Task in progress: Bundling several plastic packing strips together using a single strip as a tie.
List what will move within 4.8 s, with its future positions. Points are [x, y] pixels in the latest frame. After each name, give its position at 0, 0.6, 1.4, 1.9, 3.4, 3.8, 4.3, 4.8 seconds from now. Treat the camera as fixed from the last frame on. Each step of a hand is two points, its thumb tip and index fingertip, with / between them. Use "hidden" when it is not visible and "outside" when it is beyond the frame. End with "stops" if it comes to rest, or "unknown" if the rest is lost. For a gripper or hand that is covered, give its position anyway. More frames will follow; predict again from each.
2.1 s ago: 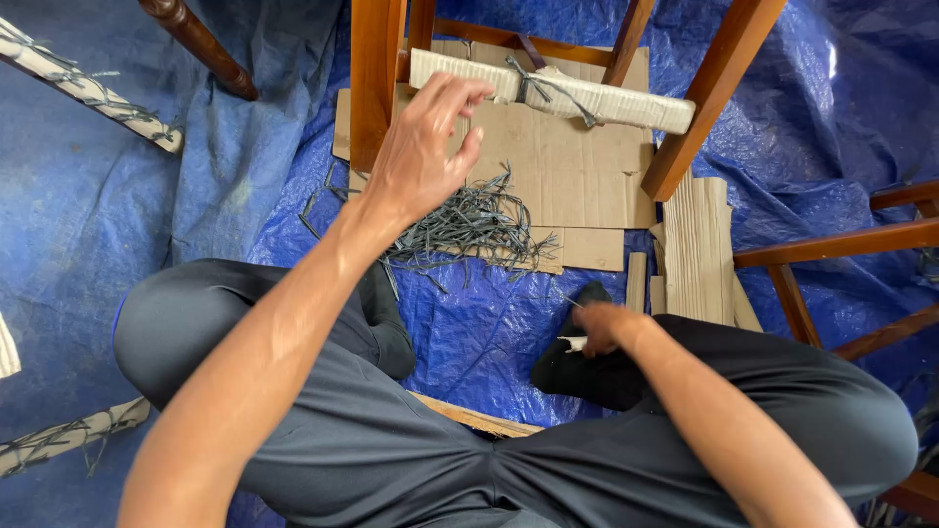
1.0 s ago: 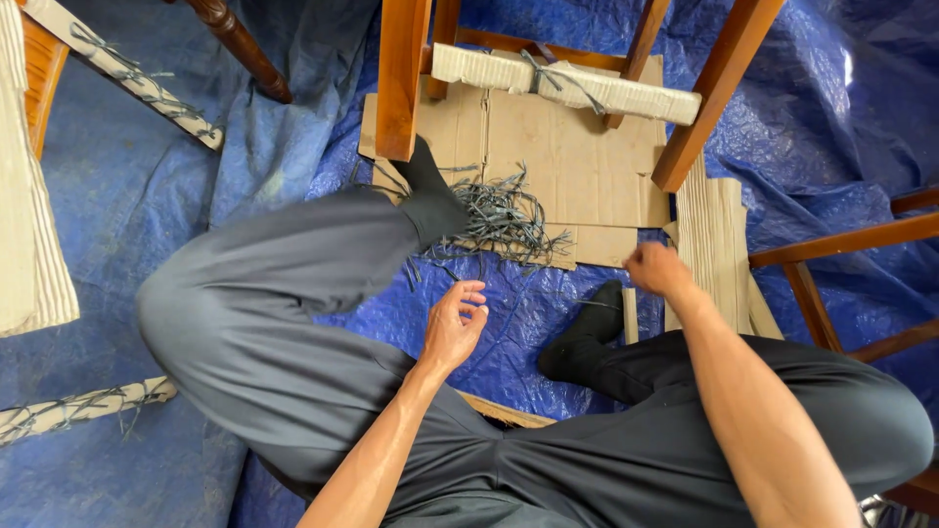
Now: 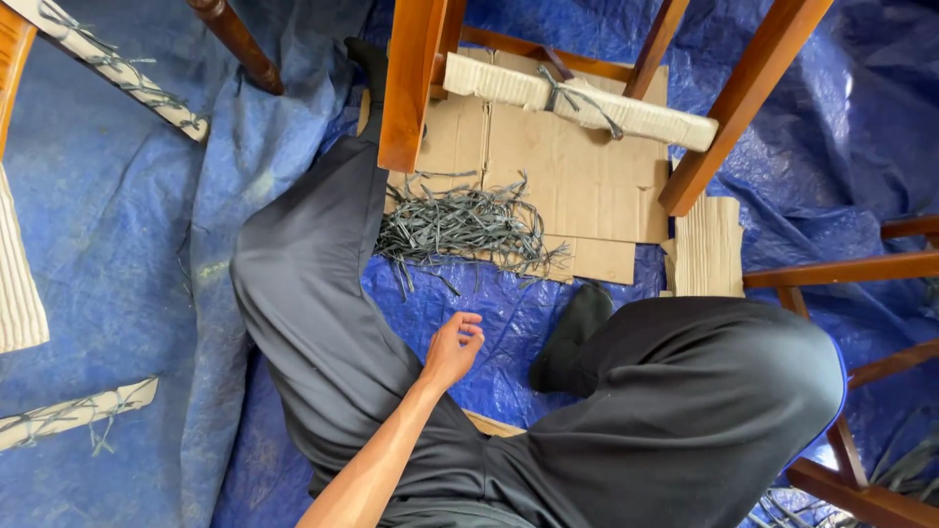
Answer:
tangled pile of grey plastic strips: [462, 229] [462, 229] [474, 237] [487, 240] [498, 173] stops
bundle of grey plastic strips: hidden hidden hidden hidden [487, 286] [524, 288] [497, 270] [470, 279]
left hand: [480, 337]/[477, 319] [480, 346]/[478, 328] [430, 253]/[417, 217] [479, 304]/[457, 287] [466, 264]/[461, 249] [490, 324]/[488, 326] [491, 277]/[485, 269] [461, 242]/[478, 251]
right hand: [827, 376]/[809, 375] [866, 384]/[850, 378] [699, 308]/[697, 309] [531, 277]/[533, 269] [528, 271]/[517, 269] [538, 252]/[522, 254] [516, 261]/[507, 275] [480, 288]/[472, 303]

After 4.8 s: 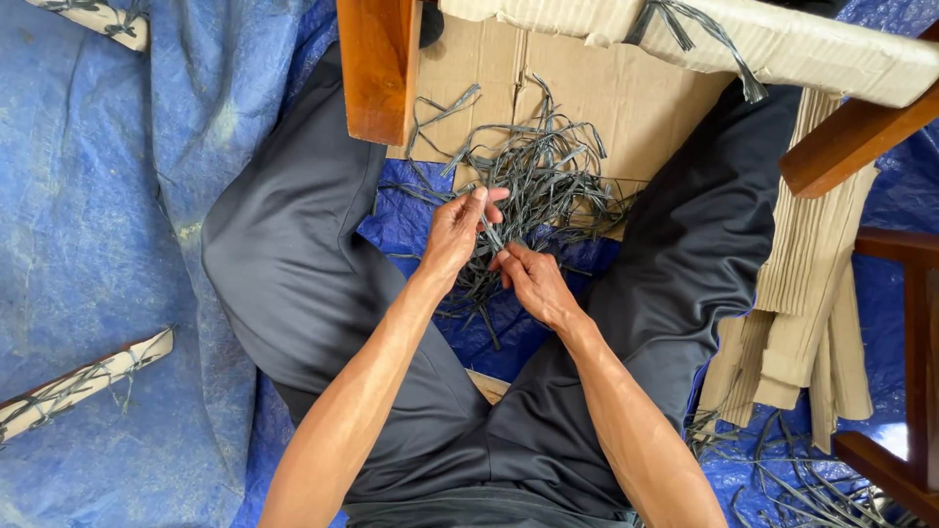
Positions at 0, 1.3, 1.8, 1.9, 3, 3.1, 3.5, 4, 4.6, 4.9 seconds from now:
bundle of grey plastic strips: [494, 239] [509, 195] [553, 197] [552, 199] [568, 202] [570, 203] [571, 198] [569, 205] [539, 217] [526, 229]
left hand: [483, 191]/[507, 197] [498, 199]/[506, 184] [453, 160]/[444, 135] [455, 169]/[444, 141] [454, 155]/[431, 132] [455, 161]/[425, 140] [485, 185]/[466, 149] [543, 271]/[536, 214] [515, 209]/[500, 164] [519, 190]/[524, 189]
right hand: [506, 251]/[497, 265] [520, 212]/[517, 208] [550, 205]/[537, 222] [546, 210]/[538, 223] [565, 209]/[551, 227] [569, 208]/[553, 226] [570, 204]/[552, 218] [591, 204]/[554, 198] [546, 222]/[532, 246] [522, 241]/[515, 268]

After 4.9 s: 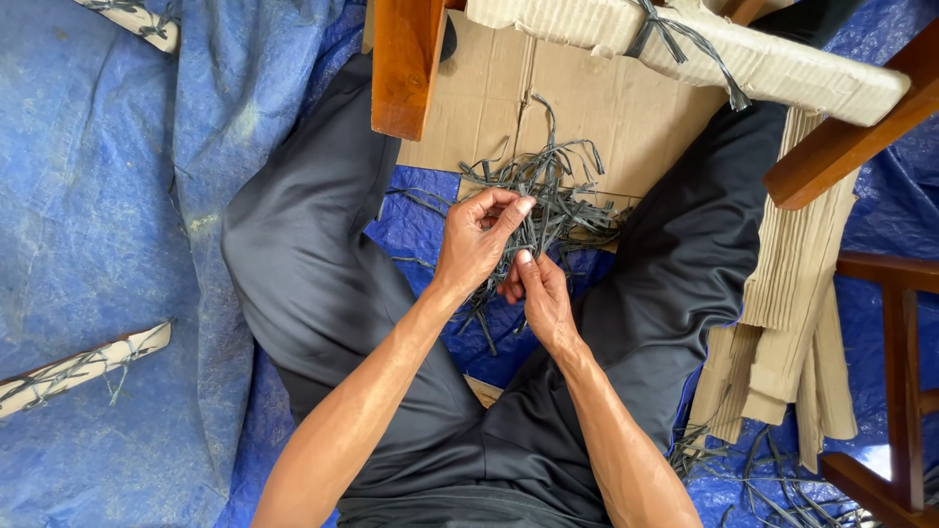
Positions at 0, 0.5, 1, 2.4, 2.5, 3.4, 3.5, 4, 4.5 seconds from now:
bundle of grey plastic strips: [528, 242] [598, 235] [541, 216] [568, 225] [563, 226] [583, 235] [583, 235] [593, 218] [670, 158]
left hand: [524, 204]/[528, 205] [247, 146]/[268, 165] [501, 200]/[502, 189] [497, 233]/[502, 235] [504, 244]/[506, 248] [524, 257]/[518, 259] [530, 261]/[522, 263] [567, 236]/[560, 225] [550, 169]/[554, 160]
right hand: [524, 254]/[516, 280] [581, 241]/[569, 263] [536, 230]/[514, 249] [574, 240]/[544, 251] [556, 248]/[540, 246] [565, 244]/[549, 254] [565, 244]/[546, 257] [580, 226]/[556, 226] [661, 165]/[615, 177]

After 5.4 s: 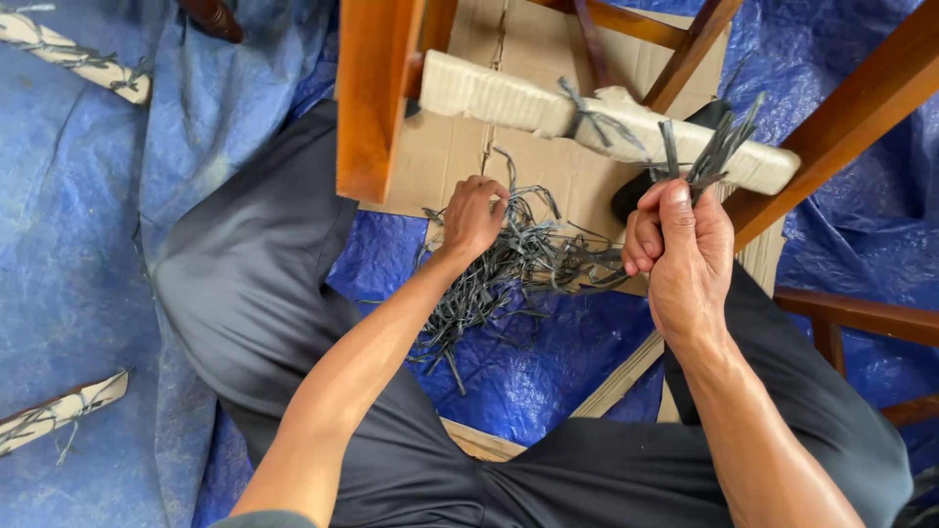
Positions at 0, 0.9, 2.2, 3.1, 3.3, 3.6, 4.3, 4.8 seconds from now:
bundle of grey plastic strips: [697, 179] [677, 164] [623, 218] [592, 222] [602, 228] [735, 221] [771, 210] [715, 209]
left hand: [503, 204]/[504, 199] [525, 201]/[519, 182] [520, 264]/[512, 267] [532, 222]/[533, 217] [557, 235]/[560, 226] [521, 194]/[524, 188] [468, 252]/[459, 254] [481, 222]/[501, 226]
right hand: [682, 184]/[652, 203] [660, 161]/[628, 181] [593, 212]/[563, 217] [565, 224]/[542, 215] [567, 228]/[556, 214] [703, 212]/[674, 233] [758, 201]/[701, 224] [696, 200]/[658, 223]

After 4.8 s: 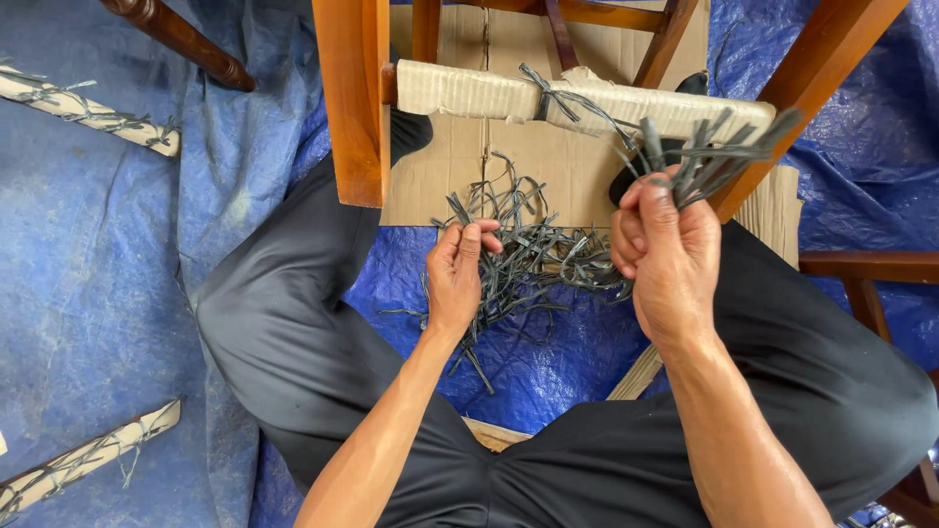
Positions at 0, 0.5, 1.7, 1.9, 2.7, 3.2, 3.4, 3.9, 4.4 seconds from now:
bundle of grey plastic strips: [682, 183] [596, 236] [607, 232] [641, 232] [664, 207] [630, 209] [656, 208] [692, 196] [744, 213]
left hand: [474, 227]/[495, 229] [541, 291]/[546, 294] [551, 217]/[582, 203] [521, 170]/[550, 161] [509, 236]/[498, 218] [579, 258]/[590, 233] [575, 256]/[592, 239] [553, 217]/[565, 208] [525, 207]/[530, 194]
right hand: [662, 177]/[631, 204] [595, 207]/[566, 218] [565, 237]/[555, 251] [603, 233]/[586, 252] [644, 201]/[608, 212] [599, 208]/[592, 201] [628, 203]/[615, 211] [674, 184]/[645, 207] [739, 188]/[696, 244]

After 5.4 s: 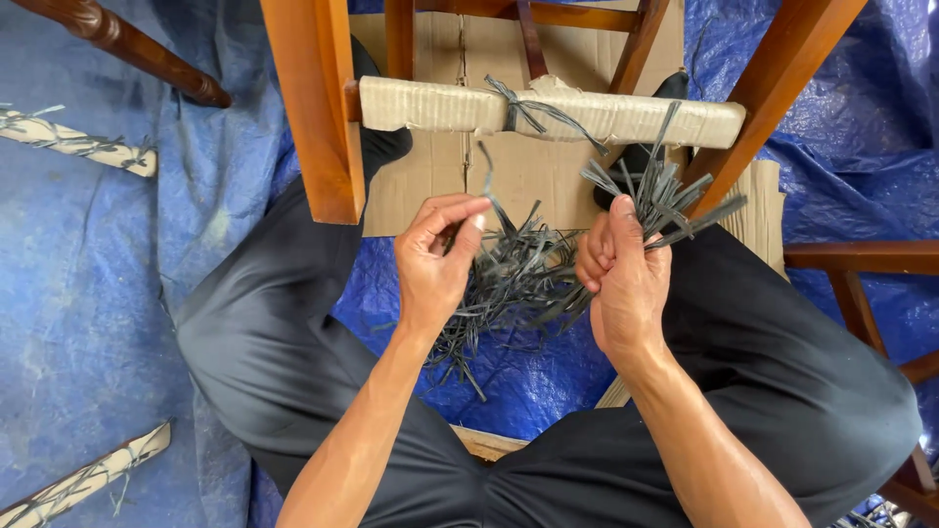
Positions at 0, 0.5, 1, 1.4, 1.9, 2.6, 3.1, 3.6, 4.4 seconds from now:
bundle of grey plastic strips: [648, 217] [641, 222] [655, 224] [571, 260] [616, 242] [643, 236] [726, 232] [632, 228] [589, 248]
long grey plastic strip: hidden hidden [454, 349] [481, 331] [469, 383] [593, 248] hidden hidden hidden
left hand: [482, 223]/[485, 206] [481, 242]/[490, 231] [466, 243]/[498, 241] [521, 228]/[536, 230] [547, 292]/[544, 288] [596, 260]/[601, 237] [501, 238]/[494, 241] [504, 219]/[513, 210] [513, 311]/[538, 302]
right hand: [626, 200]/[615, 252] [593, 218]/[585, 245] [632, 207]/[614, 233] [540, 254]/[534, 273] [592, 223]/[561, 237] [603, 236]/[579, 234] [710, 209]/[674, 248] [610, 208]/[598, 235] [583, 219]/[564, 248]

